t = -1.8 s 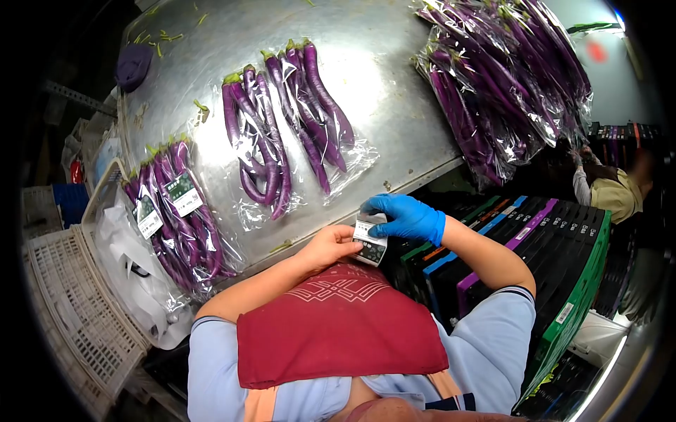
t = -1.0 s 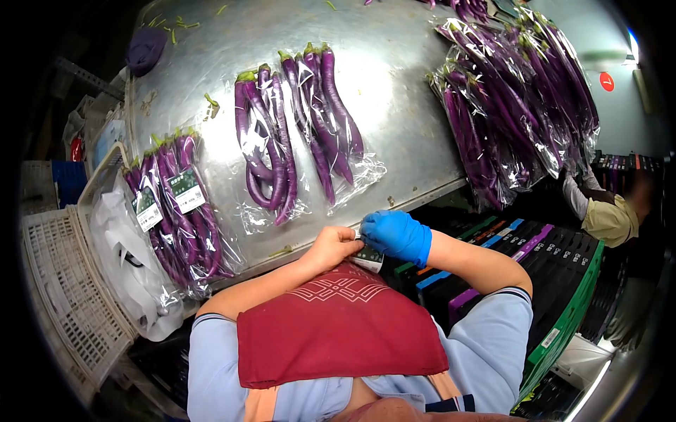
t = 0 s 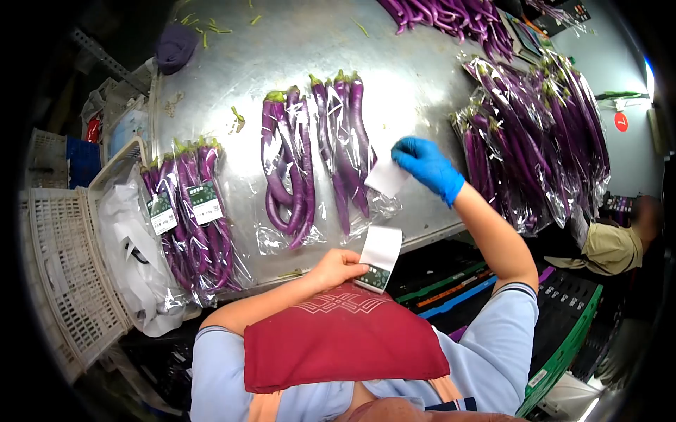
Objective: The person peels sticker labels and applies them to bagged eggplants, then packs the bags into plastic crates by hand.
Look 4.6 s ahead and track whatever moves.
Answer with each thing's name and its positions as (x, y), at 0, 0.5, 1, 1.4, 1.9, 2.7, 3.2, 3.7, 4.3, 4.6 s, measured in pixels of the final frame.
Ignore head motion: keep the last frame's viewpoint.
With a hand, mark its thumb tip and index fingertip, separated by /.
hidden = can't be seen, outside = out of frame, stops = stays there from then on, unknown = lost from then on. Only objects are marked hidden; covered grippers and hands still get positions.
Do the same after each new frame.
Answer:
strip of sticker labels: (378, 260) (373, 263) (393, 272) (382, 293) (372, 277) (358, 274) (353, 285) (343, 303) (345, 296) (362, 287)
bag of eggplants: (345, 148) (345, 148) (345, 148) (345, 148) (345, 148) (345, 148) (345, 156) (200, 210) (183, 227) (183, 227)
bag of curved eggplants: (288, 167) (288, 167) (288, 167) (288, 167) (288, 167) (288, 167) (288, 167) (288, 167) (242, 193) (248, 189)
green and white sticker label: (387, 176) (346, 130) (347, 132) (347, 132) (347, 132) (347, 132) (345, 137) (186, 198) (174, 218) (174, 218)
green and white sticker label: (373, 276) (372, 270) (396, 261) (376, 271) (387, 230) (283, 151) (283, 151) (283, 151) (237, 175) (239, 174)
green and white sticker label: hidden hidden hidden hidden hidden (358, 275) (353, 291) (348, 296) (343, 303) (360, 291)
left hand: (367, 268)/(369, 267) (363, 260)/(368, 256) (378, 281)/(385, 277) (376, 282)/(381, 282) (362, 282)/(366, 283) (350, 269)/(356, 265) (347, 284)/(354, 278) (339, 314)/(342, 309) (335, 296)/(340, 292) (354, 286)/(361, 284)
right hand: (396, 156)/(393, 157) (350, 159)/(346, 150) (402, 235)/(404, 232) (386, 280)/(391, 273) (388, 220)/(385, 216) (294, 219)/(294, 208) (349, 164)/(348, 158) (194, 237)/(199, 214) (245, 200)/(243, 161) (385, 149)/(399, 117)

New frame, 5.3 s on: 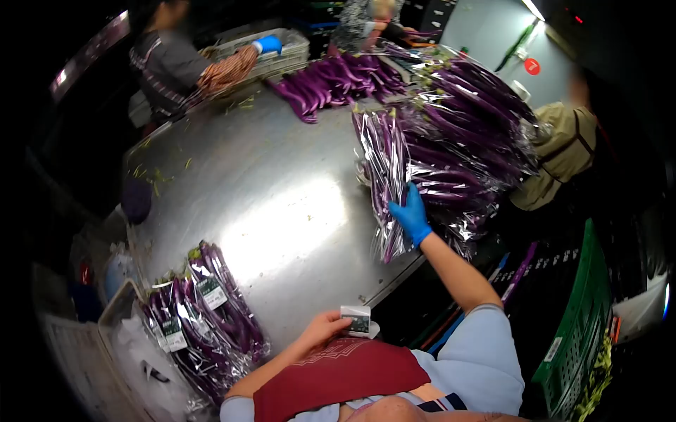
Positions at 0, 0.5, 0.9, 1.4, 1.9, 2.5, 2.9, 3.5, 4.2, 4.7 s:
strip of sticker labels: (357, 321) (340, 317) (348, 331) (345, 352) (334, 343) (326, 320) (323, 305) (326, 300) (342, 334) (344, 334)
bag of eggplants: (384, 181) (278, 236) (282, 241) (282, 241) (282, 241) (282, 241) (282, 241) (282, 241) (215, 289) (206, 313)
bag of eggplants: (449, 188) (449, 188) (449, 188) (449, 188) (449, 188) (449, 188) (449, 188) (449, 188) (449, 188) (416, 204)
green and white sticker label: (357, 324) (342, 320) (348, 323) (334, 340) (324, 332) (313, 312) (268, 243) (265, 242) (198, 272) (185, 301)
left hand: (349, 320)/(357, 317) (331, 314)/(338, 307) (337, 344)/(345, 340) (334, 348)/(337, 349) (321, 337)/(327, 336) (311, 319)/(317, 317) (317, 319)/(323, 318) (325, 316)/(329, 317) (332, 344)/(334, 344) (330, 336)/(337, 334)
right hand: (387, 203)/(400, 183) (310, 286)/(305, 272) (336, 303)/(336, 295) (341, 343)/(345, 337) (322, 329)/(324, 324) (311, 311)/(312, 307) (255, 225)/(255, 224) (286, 251)/(274, 236) (213, 303)/(209, 284) (376, 228)/(374, 191)

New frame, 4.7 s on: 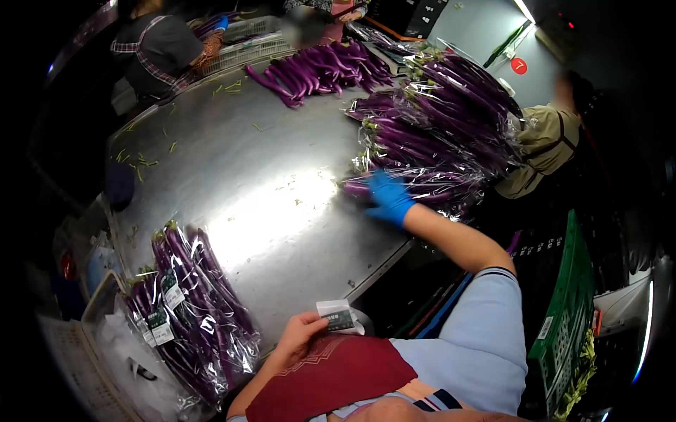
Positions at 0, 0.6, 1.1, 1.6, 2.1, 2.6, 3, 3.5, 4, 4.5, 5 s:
strip of sticker labels: (339, 318) (345, 303) (332, 307) (354, 309) (341, 330) (330, 326) (332, 320) (345, 313) (350, 314) (358, 318) (358, 317)
bag of eggplants: (407, 189) (291, 208) (268, 239) (268, 239) (262, 246) (278, 225) (264, 235) (271, 233) (265, 207) (264, 229) (269, 229)
left hand: (325, 320)/(332, 318) (333, 306)/(339, 302) (315, 301)/(321, 294) (344, 324)/(349, 321) (336, 341)/(342, 335) (324, 338)/(330, 334) (327, 330)/(332, 327) (338, 325)/(343, 321) (344, 325)/(346, 323) (347, 329)/(349, 323) (353, 330)/(347, 327)
right hand: (367, 211)/(366, 174) (316, 204)/(312, 201) (309, 293)/(299, 289) (338, 297)/(341, 291) (287, 256)/(288, 233) (298, 216)/(297, 216) (266, 239)/(263, 213) (290, 222)/(298, 230) (260, 241)/(263, 227) (367, 233)/(342, 224) (351, 254)/(343, 253)

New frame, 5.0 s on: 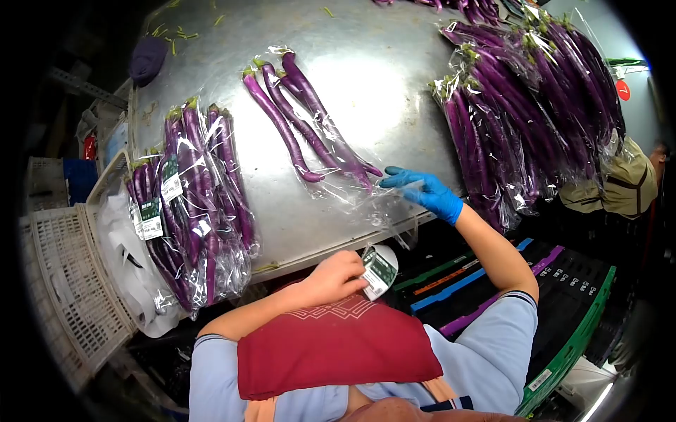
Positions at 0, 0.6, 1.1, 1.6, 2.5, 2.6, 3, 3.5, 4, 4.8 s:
strip of sticker labels: (378, 271) (345, 255) (337, 242) (322, 228) (346, 243) (344, 240) (333, 249) (328, 245) (317, 223) (325, 220)
bag of eggplants: (308, 127) (303, 125) (302, 123) (297, 119) (293, 113) (294, 114) (298, 117) (308, 109) (295, 123) (286, 117)
left hand: (366, 285)/(360, 278) (335, 237)/(323, 213) (321, 218)/(327, 213) (296, 197)/(303, 201) (350, 229)/(346, 214) (348, 228)/(336, 210) (327, 234)/(318, 221) (307, 240)/(307, 233) (283, 184)/(285, 194) (290, 181)/(294, 189)
right hand: (401, 193)/(391, 187) (386, 160)/(378, 166) (381, 153)/(371, 160) (352, 134)/(346, 139) (362, 131)/(358, 137) (368, 139)/(363, 145) (348, 212)/(339, 209) (368, 194)/(360, 190) (333, 136)/(337, 144) (300, 172)/(292, 152)

